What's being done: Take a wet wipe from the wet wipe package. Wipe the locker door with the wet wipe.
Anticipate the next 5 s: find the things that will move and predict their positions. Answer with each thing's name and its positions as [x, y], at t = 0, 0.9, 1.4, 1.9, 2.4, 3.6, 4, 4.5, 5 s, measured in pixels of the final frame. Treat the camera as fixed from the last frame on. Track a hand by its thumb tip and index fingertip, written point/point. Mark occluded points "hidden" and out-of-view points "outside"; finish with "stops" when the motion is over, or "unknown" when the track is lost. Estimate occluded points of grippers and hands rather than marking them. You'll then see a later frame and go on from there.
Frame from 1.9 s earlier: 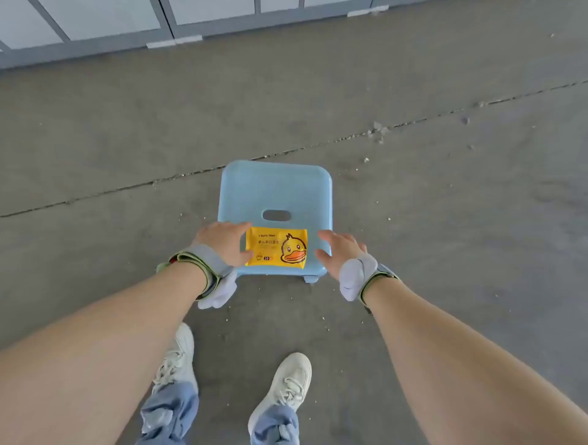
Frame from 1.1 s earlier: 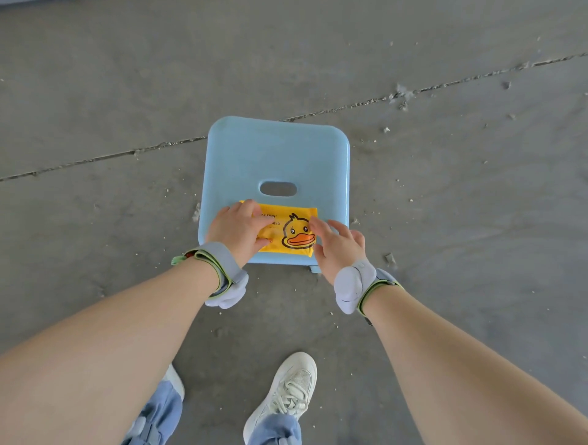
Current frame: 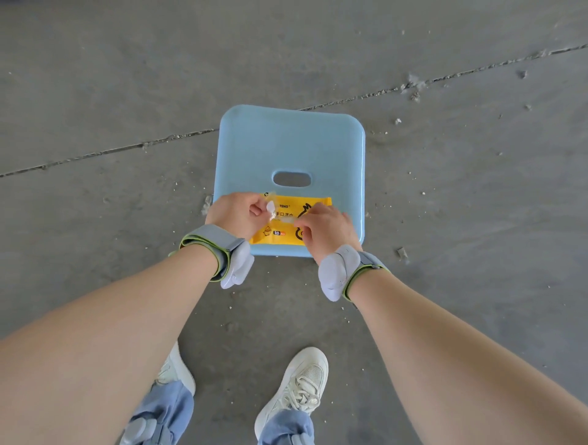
white wet wipe: hidden hidden [325, 203] [299, 190] [302, 216] hidden hidden hidden hidden
left hand: [268, 210]/[266, 211] [276, 234]/[270, 207] [273, 234]/[275, 201] [249, 215]/[263, 211] [242, 219]/[258, 206] unknown
right hand: [306, 222]/[293, 221] [289, 217]/[293, 212] [337, 203]/[337, 200] [313, 179]/[310, 191] [313, 209]/[312, 209] unknown

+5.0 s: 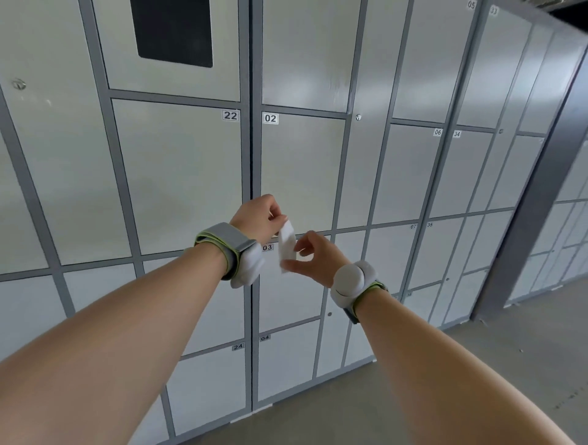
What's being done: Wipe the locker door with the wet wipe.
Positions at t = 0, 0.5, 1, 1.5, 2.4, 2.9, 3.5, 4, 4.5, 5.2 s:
white wet wipe: [287, 244] [235, 205] [274, 177] [324, 145] [359, 99] [380, 56] [380, 34] [391, 6] [392, 4] outside
left hand: [284, 210]/[276, 213] [225, 176]/[220, 174] [260, 167]/[257, 166] [309, 137]/[312, 138] [317, 73]/[317, 58] [334, 37]/[340, 12] [353, 13]/outside outside outside [351, 1]/outside
right hand: [279, 262]/[295, 249] [256, 199]/[254, 200] [294, 168]/[289, 164] [358, 130]/[347, 129] [369, 73]/[366, 71] [394, 28]/[392, 25] [389, 25]/[393, 4] [397, 9]/outside outside outside

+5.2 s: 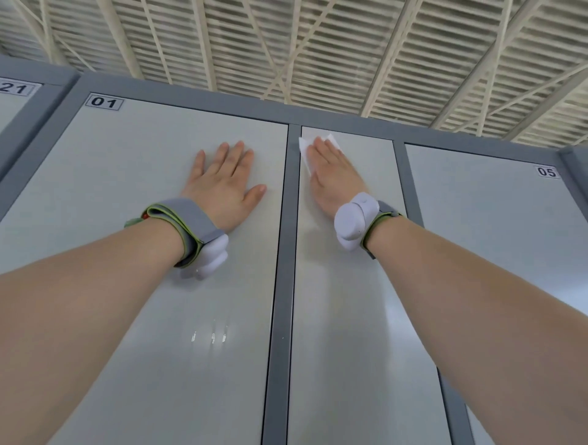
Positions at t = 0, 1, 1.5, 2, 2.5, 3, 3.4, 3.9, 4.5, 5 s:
white wet wipe: [322, 168] [334, 158] [299, 171] [368, 167] [368, 173] [351, 169] [368, 173] [365, 195] [339, 194] [330, 187]
left hand: [259, 180]/[248, 145] [228, 178]/[217, 143] [228, 179]/[217, 143] [229, 180]/[217, 146] [224, 180]/[220, 149] [224, 180]/[219, 148] [224, 181]/[219, 149] [225, 182]/[220, 149] [225, 186]/[221, 153] [225, 192]/[221, 157]
right hand: [323, 166]/[310, 140] [332, 158]/[325, 131] [295, 171]/[280, 149] [335, 166]/[355, 142] [335, 179]/[351, 149] [317, 178]/[330, 146] [336, 175]/[351, 161] [346, 202]/[336, 177] [321, 200]/[309, 176] [306, 189]/[304, 165]

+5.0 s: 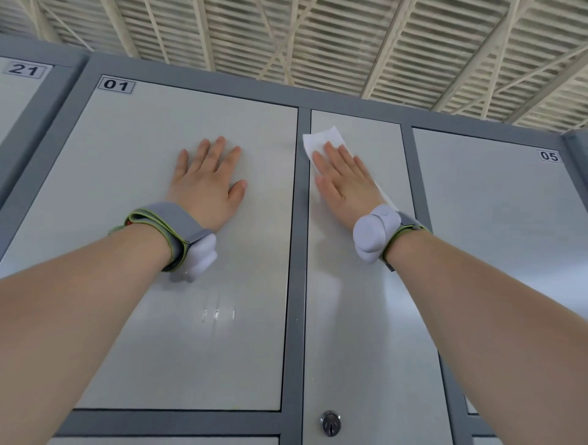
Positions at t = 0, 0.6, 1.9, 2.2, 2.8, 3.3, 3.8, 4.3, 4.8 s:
white wet wipe: [340, 172] [356, 175] [360, 225] [388, 193] [355, 219] [322, 234] [365, 221] [334, 260] [326, 251]
left hand: [238, 176]/[234, 141] [239, 180]/[233, 145] [236, 198]/[233, 159] [237, 200]/[232, 160] [237, 207]/[234, 166] [237, 217]/[234, 175] [236, 218]/[234, 177] [236, 219]/[236, 178] [235, 226]/[235, 180]
right hand: [317, 173]/[315, 149] [326, 178]/[336, 149] [325, 244]/[331, 202] [356, 193]/[371, 166] [317, 232]/[331, 192] [285, 259]/[294, 215] [329, 224]/[347, 191] [296, 293]/[305, 244] [285, 277]/[305, 227]

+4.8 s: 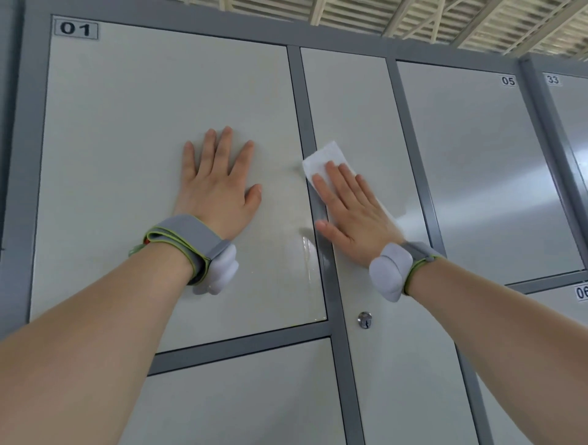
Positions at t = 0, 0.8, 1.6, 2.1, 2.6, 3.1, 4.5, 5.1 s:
white wet wipe: [345, 190] [345, 211] [357, 219] [395, 189] [408, 197] [371, 219] [364, 253] [363, 284]
left hand: [253, 179]/[244, 133] [256, 187]/[248, 141] [258, 198]/[250, 153] [264, 206]/[252, 161] [263, 209]/[253, 165] [262, 210]/[254, 166] [259, 251]/[241, 204] [258, 257]/[242, 209]
right hand: [316, 217]/[318, 172] [311, 241]/[317, 192] [326, 251]/[322, 206] [366, 207]/[375, 168] [378, 216]/[388, 177] [337, 246]/[336, 205] [340, 292]/[333, 243] [341, 327]/[331, 272]

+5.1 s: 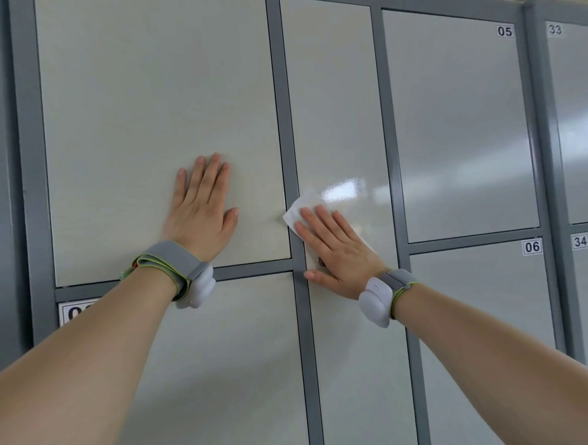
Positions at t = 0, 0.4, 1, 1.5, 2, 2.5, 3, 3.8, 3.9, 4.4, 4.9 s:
white wet wipe: [324, 230] [339, 195] [333, 239] [319, 233] [353, 247] [338, 253] [376, 220] [344, 239] [337, 257] [362, 237] [326, 265]
left hand: [233, 205]/[220, 163] [236, 209]/[223, 167] [238, 218]/[226, 177] [237, 227]/[229, 186] [239, 236]/[232, 196] [240, 245]/[234, 204] [240, 248]/[236, 209] [240, 264]/[238, 225] [238, 265]/[237, 227] [235, 272]/[235, 233] [234, 275]/[237, 236]
right hand: [301, 264]/[299, 220] [312, 222]/[321, 182] [308, 273]/[308, 230] [290, 265]/[296, 220] [323, 272]/[332, 231] [310, 284]/[318, 242] [341, 238]/[364, 200] [310, 264]/[327, 223] [306, 279]/[318, 238] [326, 255]/[349, 214] [294, 297]/[305, 254]

